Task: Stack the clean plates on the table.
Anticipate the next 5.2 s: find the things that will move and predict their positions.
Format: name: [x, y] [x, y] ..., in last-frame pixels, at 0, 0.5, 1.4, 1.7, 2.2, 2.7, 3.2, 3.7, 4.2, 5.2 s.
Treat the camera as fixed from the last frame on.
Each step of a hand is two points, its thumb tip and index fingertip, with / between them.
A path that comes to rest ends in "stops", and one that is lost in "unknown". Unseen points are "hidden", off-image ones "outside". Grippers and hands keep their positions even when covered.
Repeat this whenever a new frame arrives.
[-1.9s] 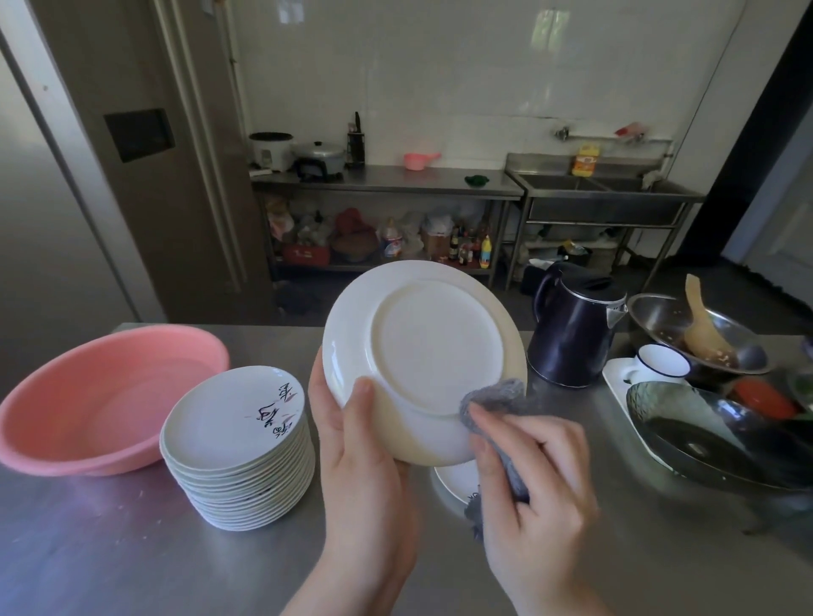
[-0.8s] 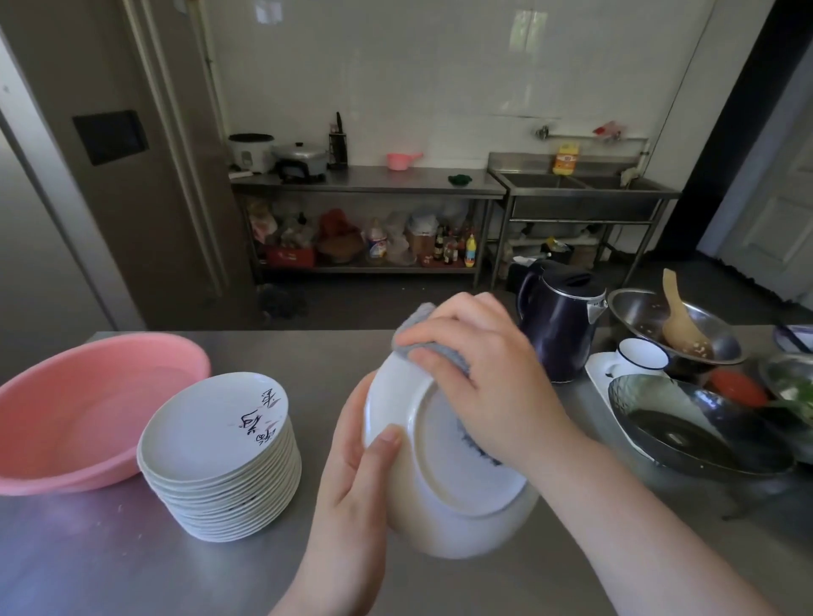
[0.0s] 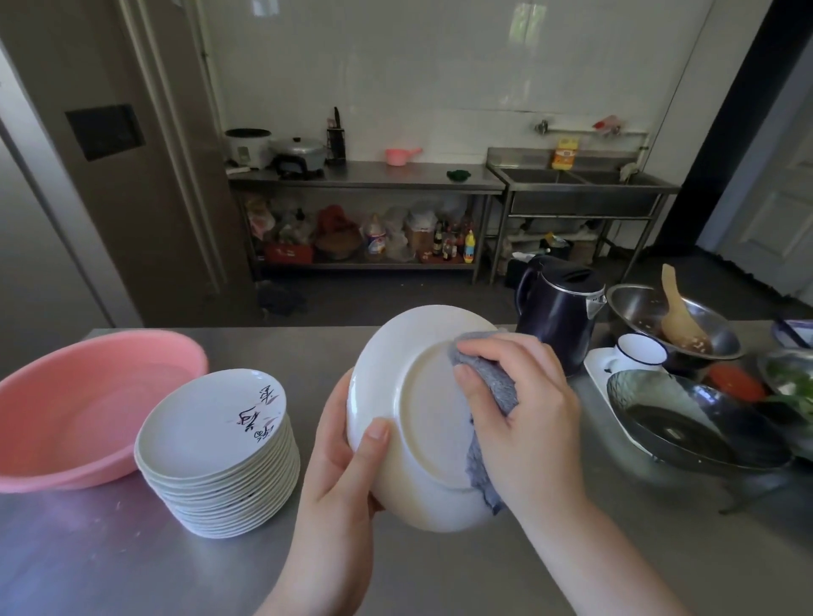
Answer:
white plate with black calligraphy: [438, 417] [407, 398] [406, 461] [411, 409] [417, 423] [467, 477] [476, 449] stops
gray cleaning cloth: [488, 400] [468, 431] [520, 477] [515, 454] [531, 499] [557, 507] [573, 493] [575, 496] [575, 501] [495, 495]
left hand: [389, 424]/[381, 354] [346, 407]/[345, 346] [377, 456]/[403, 408] [386, 429]/[342, 381] [399, 461]/[343, 390] [458, 523]/[420, 452] [475, 486]/[433, 432] [475, 483]/[446, 449] [466, 500]/[436, 432] [388, 507]/[371, 460]
right hand: [466, 366]/[458, 351] [439, 419]/[429, 411] [472, 417]/[461, 397] [486, 406]/[479, 400] [494, 456]/[480, 440] [527, 482]/[524, 455] [547, 468]/[543, 448] [551, 469]/[546, 451] [550, 474]/[546, 454] [471, 489]/[474, 470]

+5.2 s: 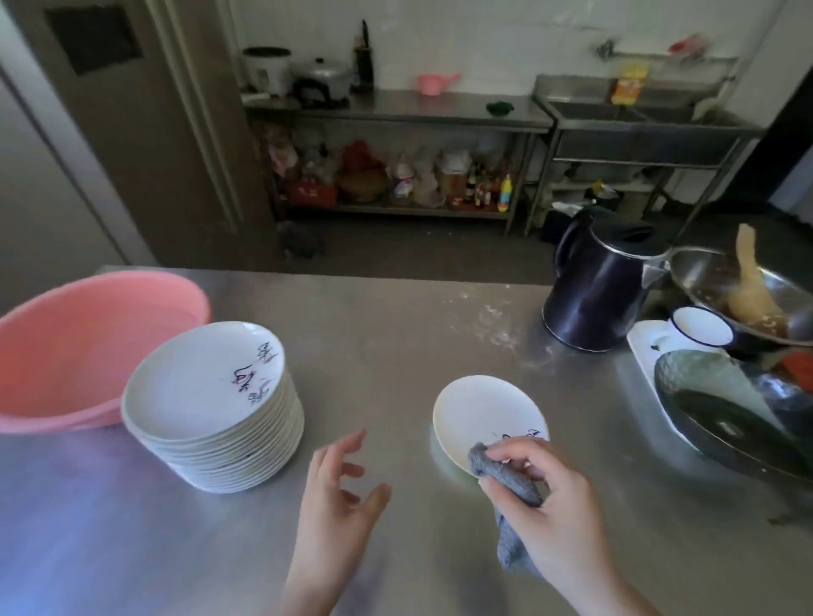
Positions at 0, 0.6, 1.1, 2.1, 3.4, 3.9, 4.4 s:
white plate with black calligraphy: [205, 380] [229, 376] [238, 376] [308, 395] [468, 615] stops
gray cleaning cloth: [511, 498] [283, 507] [246, 505] [375, 549] outside outside [482, 594]
left hand: [388, 488]/[372, 438] [133, 416]/[115, 423] [147, 416]/[113, 420] [193, 441]/[172, 433] outside/[404, 593] outside/[411, 583] outside/[410, 587]
right hand: [483, 485]/[489, 467] [272, 487]/[258, 477] [235, 486]/[218, 474] [358, 507]/[360, 493] outside/[483, 613] outside outside/[469, 607]

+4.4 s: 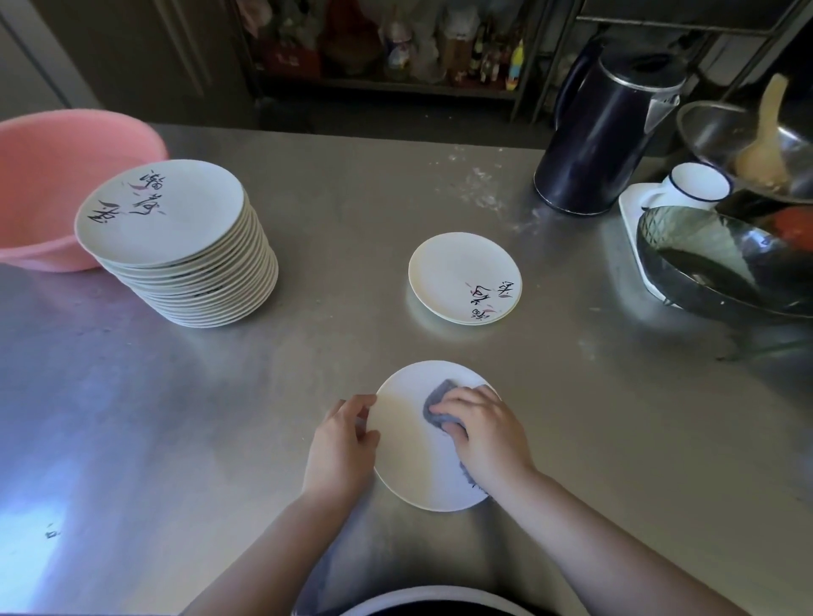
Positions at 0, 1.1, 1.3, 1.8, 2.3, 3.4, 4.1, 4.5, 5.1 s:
white plate with black calligraphy: [436, 434] [440, 432] [433, 421] [426, 419] [415, 409] [407, 392] [413, 399] [413, 394] [383, 314]
gray cleaning cloth: [443, 406] [439, 374] [458, 380] [448, 376] [452, 392] [437, 417] [426, 438] [426, 434] [471, 374]
left hand: [368, 434]/[379, 401] [407, 480]/[415, 415] [418, 479]/[407, 425] [404, 487]/[426, 398] [410, 475]/[409, 384] [426, 448]/[390, 367] [404, 463]/[398, 403] [405, 453]/[397, 404] [350, 324]/[329, 254]
right hand: [450, 428]/[431, 415] [465, 400]/[436, 385] [476, 402]/[455, 391] [464, 391]/[446, 384] [468, 404]/[448, 399] [445, 432]/[430, 430] [429, 458]/[417, 452] [424, 454]/[423, 449] [450, 314]/[440, 294]

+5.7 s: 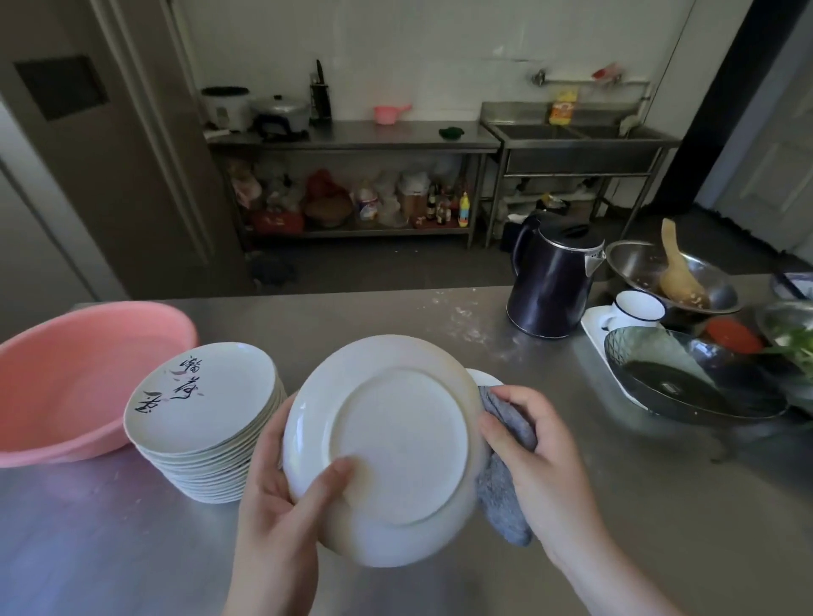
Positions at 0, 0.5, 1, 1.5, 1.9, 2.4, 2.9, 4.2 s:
white plate with black calligraphy: [386, 450] [406, 450] [422, 477] [403, 426] [427, 385] [408, 345] [404, 291] [427, 351]
gray cleaning cloth: [503, 470] [507, 366] [390, 390] [501, 387] [528, 366] [509, 366] [464, 379] [525, 350]
left hand: [358, 478]/[317, 394] [375, 467]/[349, 369] [403, 447]/[386, 363] [365, 425]/[347, 329] [373, 396]/[353, 319] [355, 355]/[340, 290] [373, 318]/[332, 256] [363, 356]/[363, 277]
right hand: [479, 418]/[482, 398] [476, 349]/[461, 331] [384, 393]/[365, 379] [468, 328]/[453, 307] [509, 313]/[495, 293] [523, 320]/[498, 294] [448, 372]/[444, 357] [507, 315]/[502, 287]

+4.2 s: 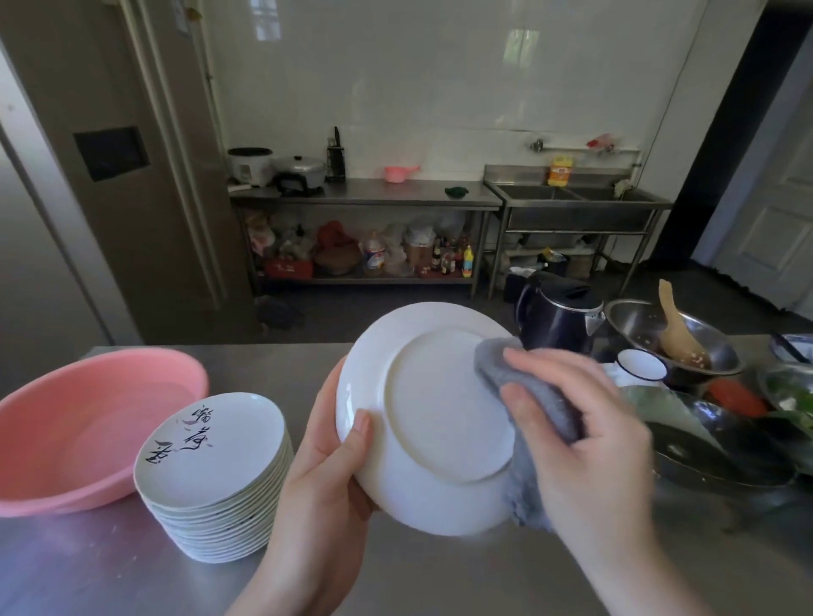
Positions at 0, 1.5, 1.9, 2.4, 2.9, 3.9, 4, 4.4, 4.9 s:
white plate with black calligraphy: [438, 418] [440, 498] [440, 500] [430, 439] [468, 472] [478, 473] stops
gray cleaning cloth: [528, 419] [528, 447] [567, 488] [528, 470] [582, 510] [611, 507] [610, 508] [610, 516] [595, 528]
left hand: [380, 422]/[381, 347] [400, 485]/[427, 413] [406, 485]/[436, 424] [414, 429]/[381, 412] [465, 515]/[408, 449] [486, 507]/[432, 452] [491, 515]/[433, 451] [481, 520]/[437, 464] [467, 496]/[425, 451]
right hand: [511, 385]/[506, 360] [470, 405]/[453, 385] [493, 439]/[483, 433] [487, 443]/[480, 441] [540, 470]/[538, 452] [576, 482]/[574, 462] [575, 484]/[572, 464] [575, 491]/[573, 470] [554, 502]/[566, 474]

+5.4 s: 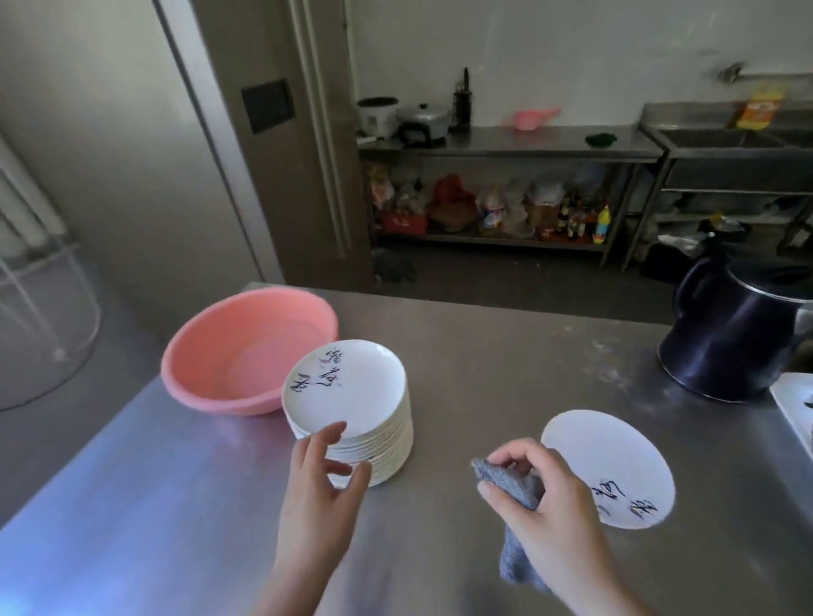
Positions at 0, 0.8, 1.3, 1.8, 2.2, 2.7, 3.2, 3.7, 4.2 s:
white plate with black calligraphy: [344, 389] [354, 391] [351, 387] [436, 451] [551, 599] outside outside outside outside
gray cleaning cloth: [516, 514] [396, 490] [395, 494] [533, 589] outside outside outside outside outside
left hand: [366, 466]/[350, 426] [302, 411]/[279, 407] [293, 403]/[280, 384] [367, 467]/[357, 435] outside/[481, 583] outside outside outside outside
right hand: [480, 494]/[488, 472] [372, 479]/[375, 456] [371, 485]/[376, 460] [506, 537]/[513, 524] outside outside outside outside outside

